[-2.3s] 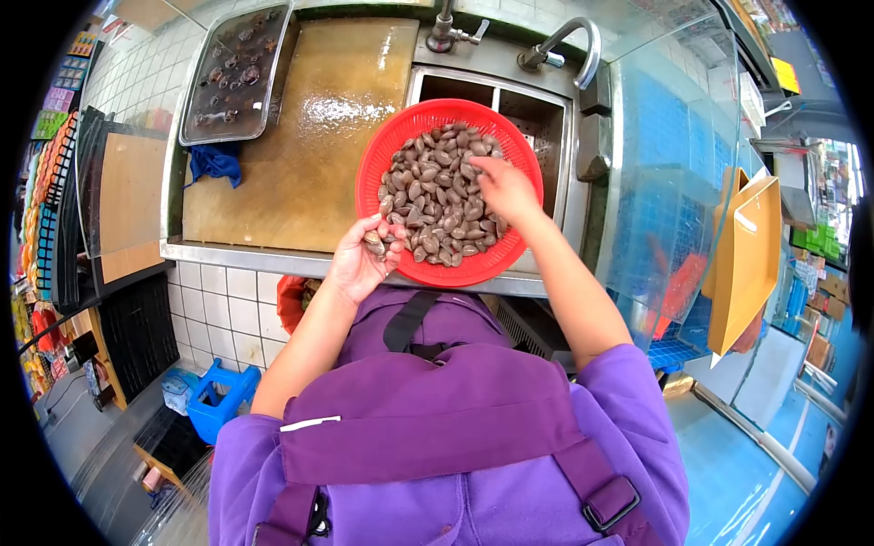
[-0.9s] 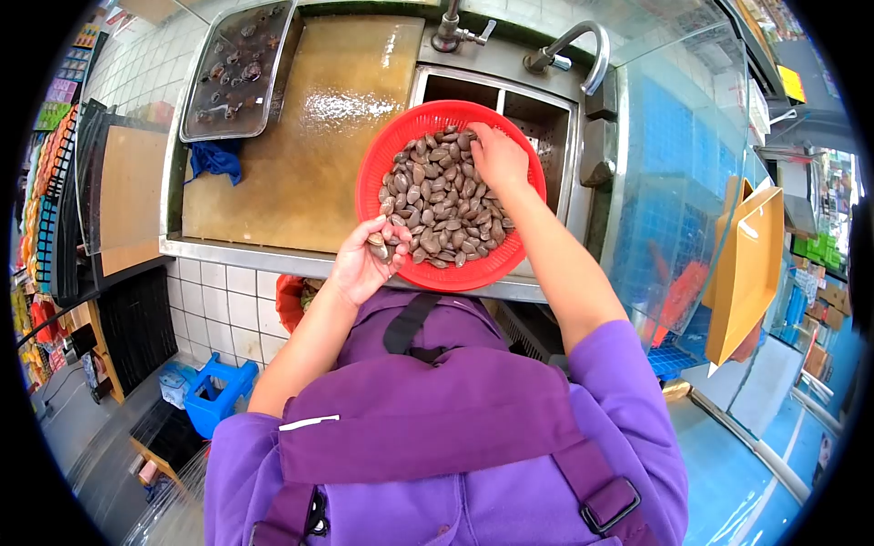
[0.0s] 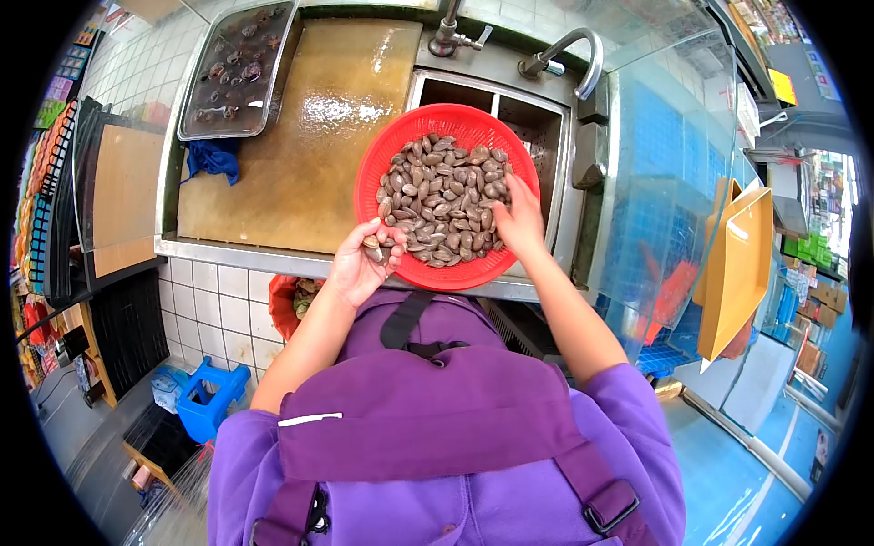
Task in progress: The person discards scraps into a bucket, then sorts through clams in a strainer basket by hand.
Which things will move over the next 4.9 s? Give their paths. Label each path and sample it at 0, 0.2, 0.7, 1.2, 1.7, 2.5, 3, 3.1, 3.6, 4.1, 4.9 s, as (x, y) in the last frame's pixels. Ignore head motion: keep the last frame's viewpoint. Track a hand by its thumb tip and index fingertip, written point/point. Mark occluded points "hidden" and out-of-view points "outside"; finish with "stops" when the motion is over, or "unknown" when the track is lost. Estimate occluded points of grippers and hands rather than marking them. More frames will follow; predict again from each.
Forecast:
handful of clams: (376, 247) (379, 245) (380, 244) (405, 243) (407, 246) (399, 250) (408, 245) (413, 243) (383, 240) (380, 245) (377, 238)
left hand: (373, 219)/(377, 238) (377, 217)/(379, 235) (378, 217)/(381, 234) (394, 207)/(419, 212) (405, 212)/(424, 221) (388, 217)/(408, 226) (399, 213)/(422, 213) (405, 211)/(428, 211) (372, 206)/(389, 223) (367, 211)/(388, 228) (359, 201)/(385, 220)
right hand: (497, 204)/(509, 175) (426, 213)/(425, 177) (501, 174)/(497, 163) (464, 194)/(467, 182) (480, 172)/(482, 169) (486, 194)/(491, 191) (466, 175)/(465, 162) (448, 217)/(443, 191) (436, 251)/(424, 230) (444, 187)/(462, 175) (476, 216)/(478, 209)

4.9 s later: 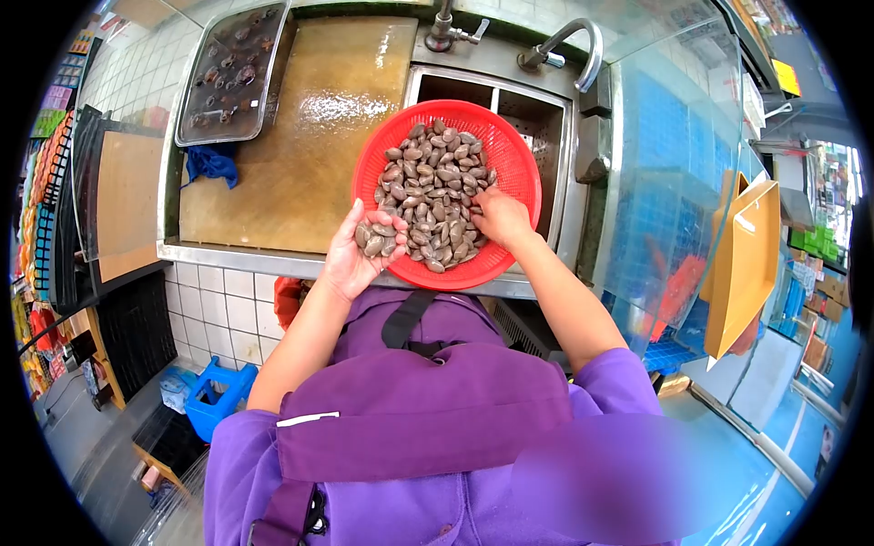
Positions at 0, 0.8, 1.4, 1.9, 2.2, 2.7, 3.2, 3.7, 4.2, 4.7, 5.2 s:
left hand: (356, 202)/(382, 221) (335, 216)/(368, 216) (257, 331)/(274, 337) (337, 247)/(362, 250) (377, 222)/(398, 236) (385, 217)/(401, 216) (378, 214)/(400, 213) (377, 215)/(399, 213) (388, 216)/(409, 218) (377, 213)/(392, 232) (383, 229)/(390, 212)
right hand: (477, 213)/(480, 206) (443, 227)/(424, 208) (421, 213)/(414, 199) (451, 195)/(449, 188) (423, 250)/(411, 224) (450, 185)/(447, 155) (494, 205)/(487, 183) (477, 191)/(471, 170) (447, 217)/(451, 208) (423, 247)/(414, 223) (492, 183)/(487, 167)

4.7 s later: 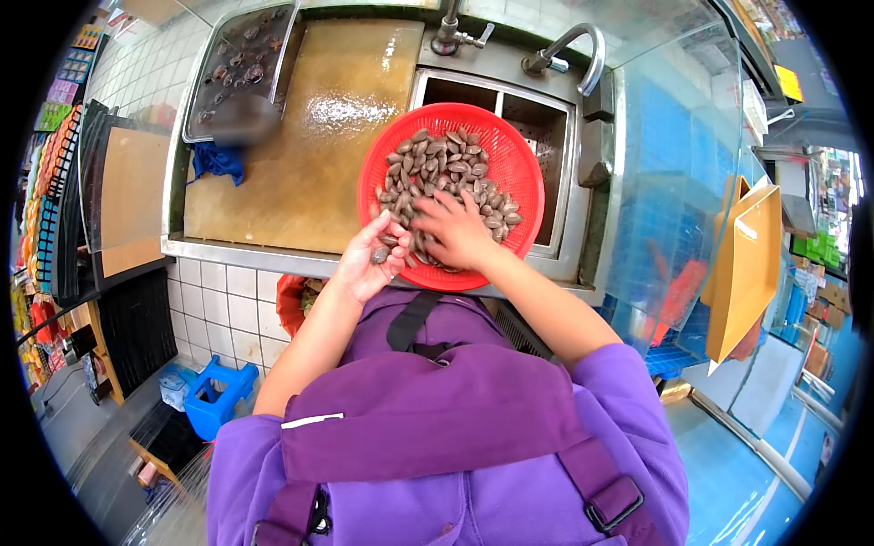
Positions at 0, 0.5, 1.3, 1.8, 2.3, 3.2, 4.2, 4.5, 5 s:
red strainer basket of clams: (451, 197) (451, 197) (451, 197) (451, 197) (453, 194) (463, 179) (456, 190) (452, 194) (452, 196)
small handful of clams: (382, 250) (378, 254) (316, 269) (306, 313) hidden hidden hidden hidden hidden
left hand: (381, 212)/(396, 231) (387, 227)/(395, 212) (306, 238)/(323, 248) (301, 289)/(311, 302) (297, 270)/(297, 259) (379, 228)/(381, 203) (381, 240)/(384, 225) (392, 235)/(393, 223) (391, 229)/(367, 195)
right hand: (427, 248)/(418, 223) (496, 185)/(491, 169) (471, 244)/(472, 222) (488, 226)/(485, 216) (525, 223)/(531, 205) (531, 246)/(531, 218) (519, 249)/(520, 225) (515, 237)/(514, 218) (477, 199)/(489, 164)

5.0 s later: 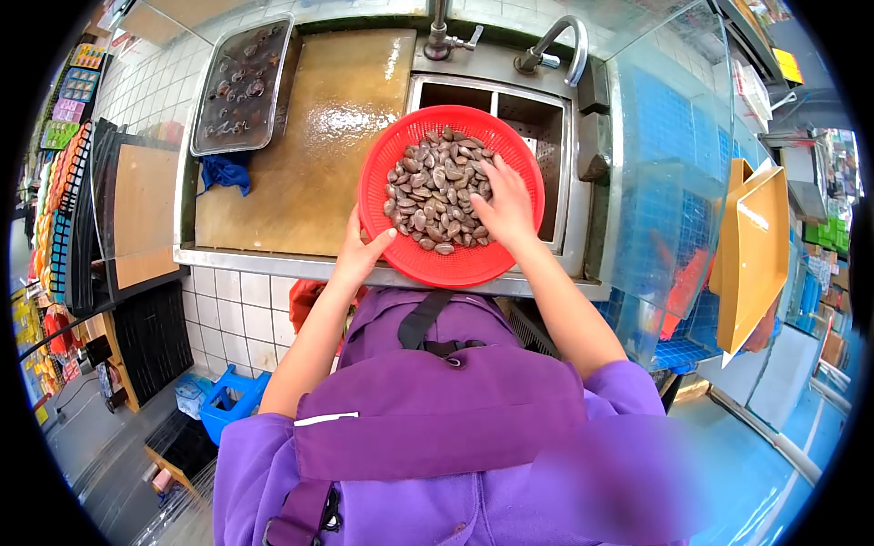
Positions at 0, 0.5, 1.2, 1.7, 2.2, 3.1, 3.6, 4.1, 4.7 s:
handful of clams: hidden hidden hidden hidden (417, 242) (375, 238) (372, 241) (389, 240) (390, 238)
left hand: (391, 230)/(368, 199) (389, 236)/(370, 199) (406, 218)/(422, 194) (412, 235)/(417, 228) (415, 211)/(432, 223) (366, 206)/(384, 210) (363, 210)/(382, 213) (386, 213)/(400, 214) (387, 210)/(401, 213)
right hand: (474, 197)/(484, 162) (493, 237)/(475, 223) (482, 227)/(472, 218) (449, 258)/(444, 255) (470, 202)/(470, 186) (478, 232)/(467, 215) (471, 183)/(477, 162) (468, 201)/(471, 201) (447, 228)/(449, 225)

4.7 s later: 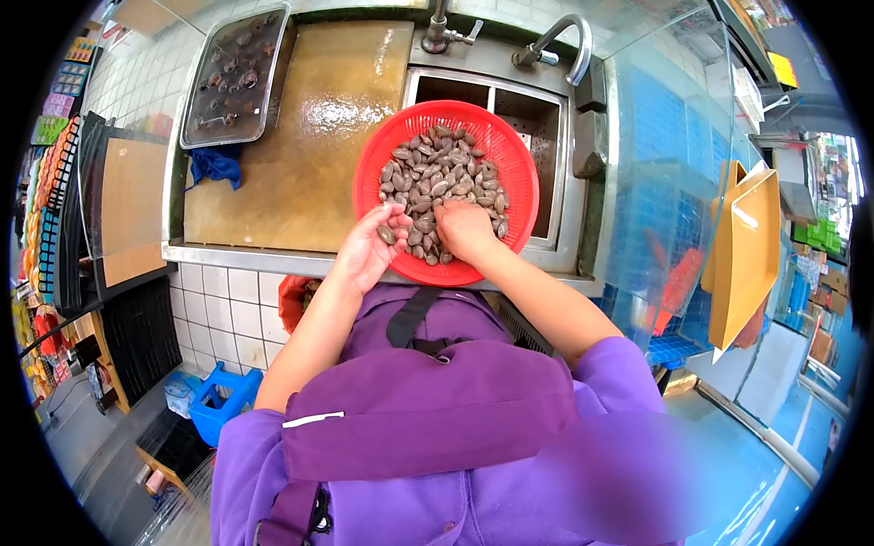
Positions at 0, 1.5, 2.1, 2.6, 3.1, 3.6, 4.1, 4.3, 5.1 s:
handful of clams: (388, 233) (426, 234) (373, 233) (371, 226) (383, 227) (379, 229) (380, 231) stops
left hand: (385, 205)/(398, 208) (435, 192)/(451, 217) (376, 203)/(389, 207) (370, 203)/(384, 203) (378, 192)/(396, 201) (380, 202)/(394, 212) unknown
right hand: (443, 223)/(445, 220) (464, 221)/(462, 204) (444, 242)/(426, 219) (438, 189)/(448, 179) (433, 203)/(436, 183) (460, 205)/(453, 196) (472, 180)/(456, 167) (473, 202)/(459, 186) (441, 237)/(444, 231)

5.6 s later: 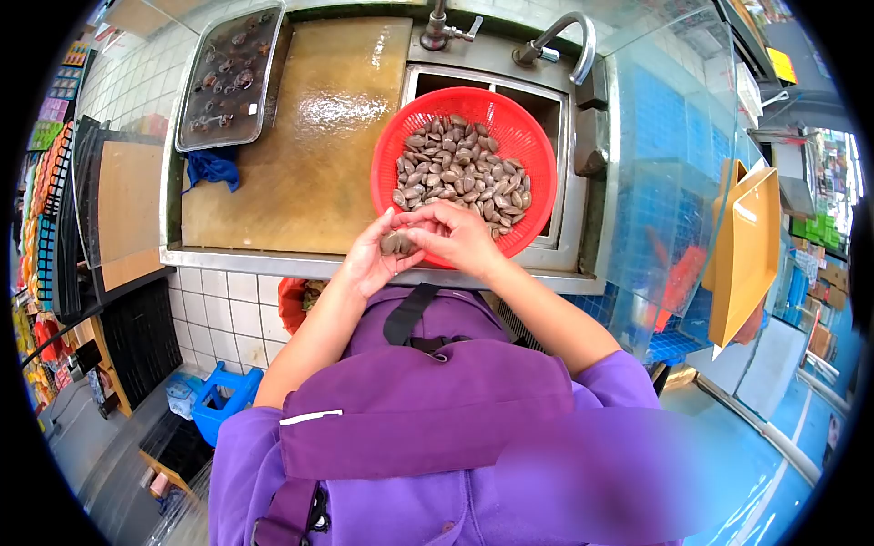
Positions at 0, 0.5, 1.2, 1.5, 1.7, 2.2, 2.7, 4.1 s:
red strainer basket of clams: (464, 179) (471, 172) (452, 186) (445, 192) stops
handful of clams: (396, 244) (371, 243) (360, 240) (327, 225) (389, 242) (356, 244) (362, 246) (377, 256)
left hand: (393, 211)/(410, 218) (382, 215)/(384, 220) (379, 229)/(373, 234) (355, 210)/(351, 210) (381, 200)/(405, 211) (338, 207)/(352, 236) (348, 211)/(357, 238) (361, 222)/(389, 223)
right hand: (422, 227)/(423, 223) (480, 172)/(470, 153) (426, 246)/(429, 232) (455, 192)/(464, 185) (437, 190)/(441, 173) (449, 208)/(444, 183) (448, 196)/(447, 192) (429, 194)/(429, 184)

